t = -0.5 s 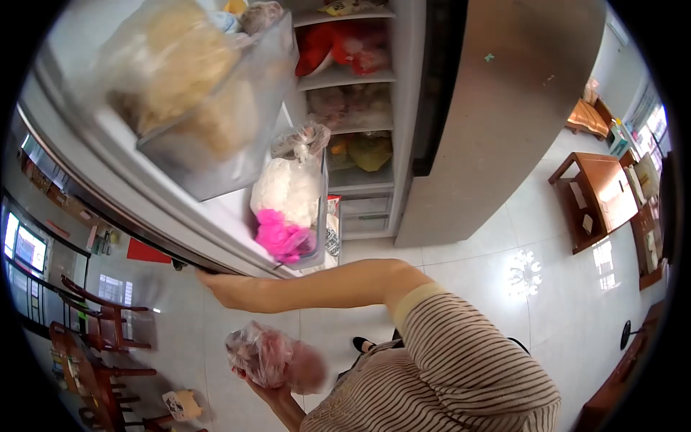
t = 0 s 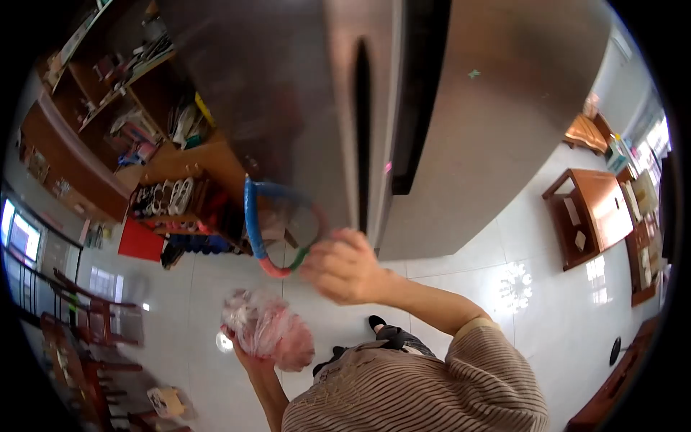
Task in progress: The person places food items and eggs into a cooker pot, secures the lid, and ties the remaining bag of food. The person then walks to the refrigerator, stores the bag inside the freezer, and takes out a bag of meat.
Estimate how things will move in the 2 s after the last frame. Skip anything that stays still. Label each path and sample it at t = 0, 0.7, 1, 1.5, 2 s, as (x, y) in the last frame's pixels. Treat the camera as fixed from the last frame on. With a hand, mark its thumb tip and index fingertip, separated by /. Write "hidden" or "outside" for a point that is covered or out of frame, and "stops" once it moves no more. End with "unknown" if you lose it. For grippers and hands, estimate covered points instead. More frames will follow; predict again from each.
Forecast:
clear plastic bag of meat: (269, 330) (279, 296) (244, 314) (153, 326) hidden
steel freezer door: (297, 124) (327, 140) (327, 140) (327, 140) hidden
left hand: (225, 327)/(244, 303) (252, 308)/(256, 290) (224, 328)/(224, 312) (141, 334)/(144, 327) (97, 311)/(100, 309)
right hand: (320, 275)/(310, 269) (365, 195)/(360, 189) (261, 276)/(250, 272) (81, 338)/(74, 342) (59, 260)/(56, 259)

